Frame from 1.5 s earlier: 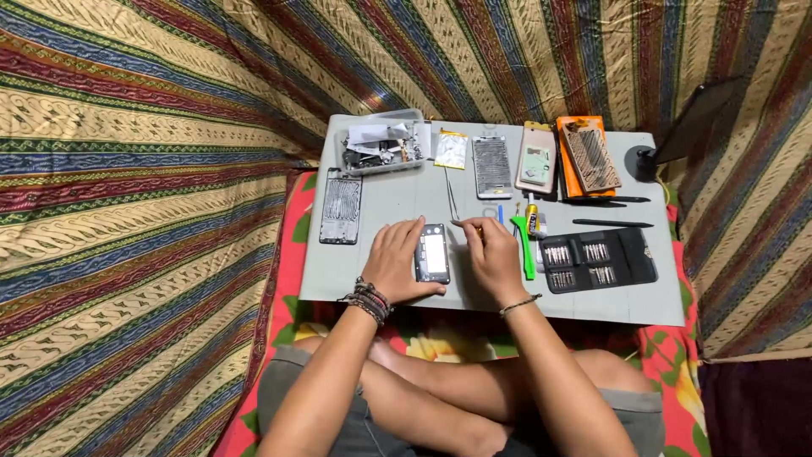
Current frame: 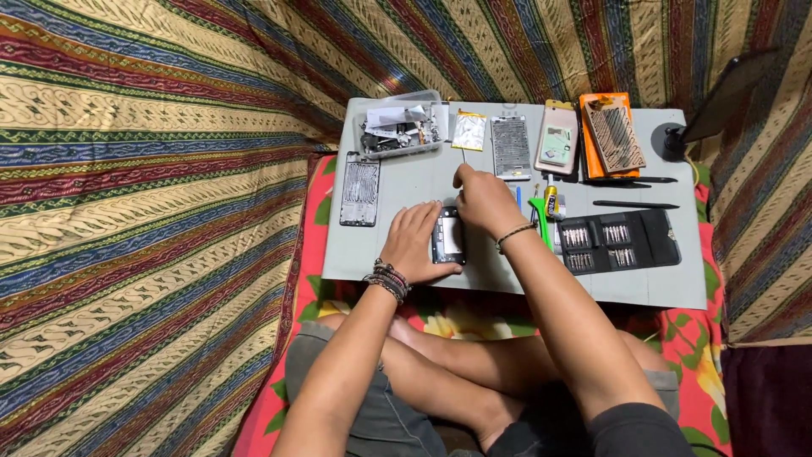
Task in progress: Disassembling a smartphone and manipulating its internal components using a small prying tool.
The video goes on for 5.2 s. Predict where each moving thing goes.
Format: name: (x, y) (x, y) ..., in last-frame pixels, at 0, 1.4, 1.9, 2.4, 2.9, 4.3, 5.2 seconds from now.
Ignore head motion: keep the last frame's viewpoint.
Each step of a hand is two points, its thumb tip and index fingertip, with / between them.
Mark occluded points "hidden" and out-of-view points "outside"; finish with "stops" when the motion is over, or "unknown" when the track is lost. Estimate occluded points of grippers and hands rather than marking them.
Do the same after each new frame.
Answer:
slim copper-colored precision screwdriver: (459, 193) (457, 194) (461, 195) (465, 187) (472, 188) (473, 222) (479, 216)
left hand: (460, 269)/(441, 202) (460, 266)/(439, 208) (463, 267)/(429, 211) (462, 260)/(428, 206) (462, 261)/(427, 199) (454, 226)/(452, 199) (455, 223)/(450, 199)
right hand: (463, 195)/(462, 185) (462, 192)/(457, 173) (463, 194)/(459, 180) (465, 192)/(464, 180) (476, 187)/(475, 175) (470, 227)/(468, 225) (484, 222)/(480, 217)

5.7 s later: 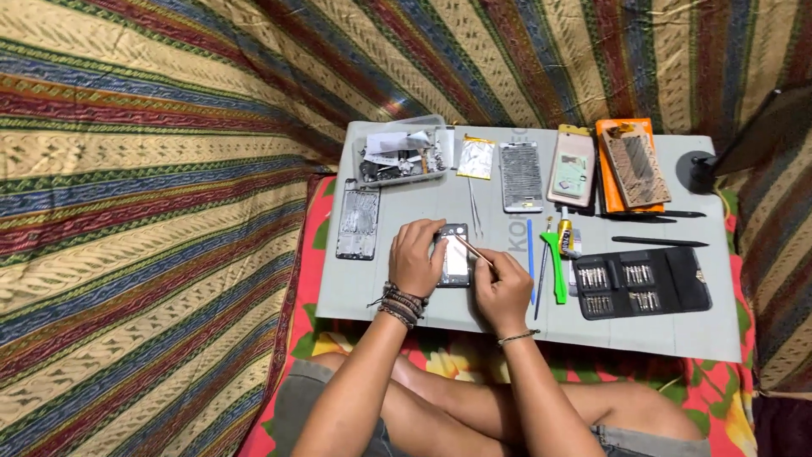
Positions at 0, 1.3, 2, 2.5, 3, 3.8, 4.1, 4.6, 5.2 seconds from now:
slim copper-colored precision screwdriver: (475, 251) (468, 242) (467, 243) (466, 245) (477, 245) (455, 233) (446, 225) hidden hidden
left hand: (446, 241)/(445, 222) (366, 237)/(363, 238) (353, 240)/(357, 236) (337, 235)/(336, 219) (463, 298)/(443, 246) (458, 287)/(429, 235) (461, 288)/(429, 236) stops
right hand: (480, 259)/(473, 253) (475, 254)/(471, 245) (475, 254)/(472, 246) (475, 255)/(471, 247) (481, 252)/(479, 245) (459, 243)/(460, 234) (456, 229)/(462, 224) (432, 206)/(427, 199) (433, 216)/(434, 202)

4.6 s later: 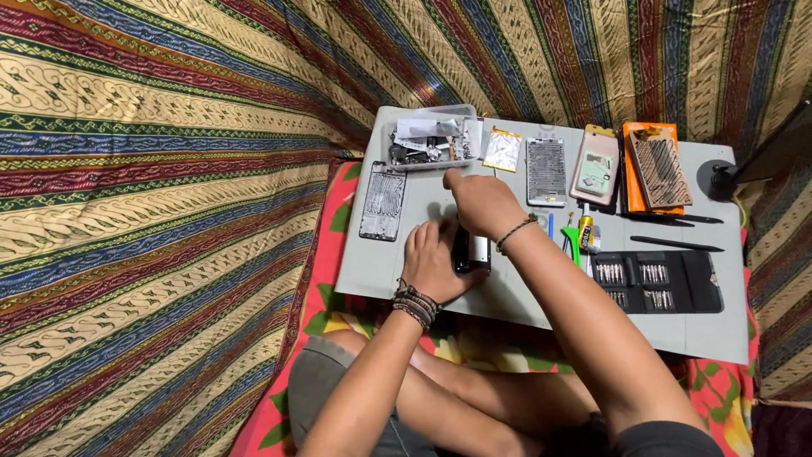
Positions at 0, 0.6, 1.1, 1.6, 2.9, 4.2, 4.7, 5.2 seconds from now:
slim copper-colored precision screwdriver: hidden hidden hidden hidden (498, 241) (504, 242) (529, 265) (520, 282)
left hand: (491, 277)/(456, 228) (491, 275)/(456, 226) (486, 275)/(457, 226) (490, 273)/(459, 224) (465, 237)/(462, 235) (381, 223)/(379, 219) (466, 268)/(468, 241) (478, 271)/(475, 255)
right hand: (463, 194)/(457, 187) (463, 204)/(465, 191) (466, 195)/(463, 192) (476, 196)/(474, 194) (506, 242)/(505, 237) (511, 242)/(510, 237) (527, 263)/(533, 260) (525, 281)/(527, 273)

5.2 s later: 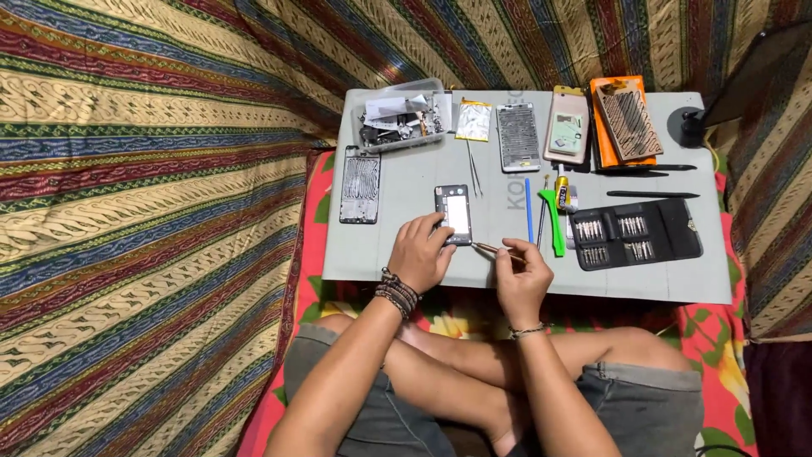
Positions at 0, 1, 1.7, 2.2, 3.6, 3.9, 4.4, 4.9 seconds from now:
slim copper-colored precision screwdriver: (497, 251) (465, 242) (462, 237) (460, 237) (501, 249) (495, 250) stops
right hand: (502, 250)/(503, 242) (480, 231)/(477, 231) (481, 232)/(469, 233) (474, 232)/(473, 233) (509, 254)/(504, 245) (503, 257)/(499, 249) stops

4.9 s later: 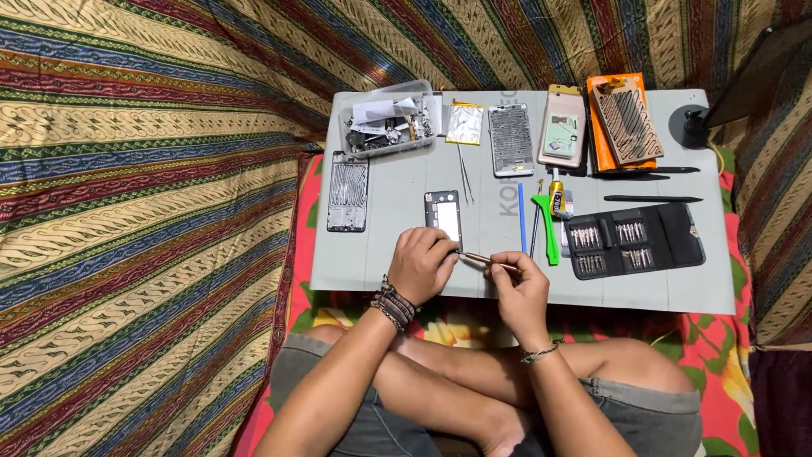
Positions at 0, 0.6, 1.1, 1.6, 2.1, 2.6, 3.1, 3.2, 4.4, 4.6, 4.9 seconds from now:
slim copper-colored precision screwdriver: (487, 260) (477, 246) (480, 246) (480, 247) (465, 257) (457, 255) (448, 253) (440, 254) hidden hidden hidden
left hand: (457, 254)/(456, 245) (366, 217)/(363, 214) (339, 223)/(336, 220) (344, 217)/(340, 213) (426, 256)/(425, 234) stops
right hand: (495, 268)/(493, 260) (487, 256)/(483, 251) (491, 255)/(487, 250) (487, 255)/(484, 250) (470, 260)/(477, 256) (463, 257)/(466, 255) (456, 255)/(459, 254) (450, 255)/(451, 253) (438, 244)/(432, 239) (432, 250)/(428, 243) (439, 248)/(435, 242)

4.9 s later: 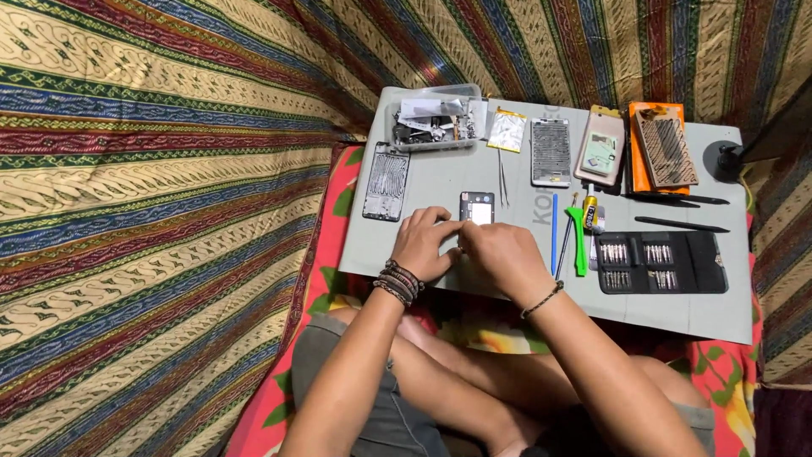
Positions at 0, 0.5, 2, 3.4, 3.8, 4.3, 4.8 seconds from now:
left hand: (458, 251)/(459, 230) (458, 251)/(463, 228) (440, 238)/(440, 230) (430, 238)/(426, 235) (447, 236)/(439, 236) (444, 233)/(432, 236) (438, 249)/(433, 240)
right hand: (476, 244)/(472, 238) (504, 252)/(504, 245) (507, 250)/(507, 244) (517, 247)/(517, 241) stops

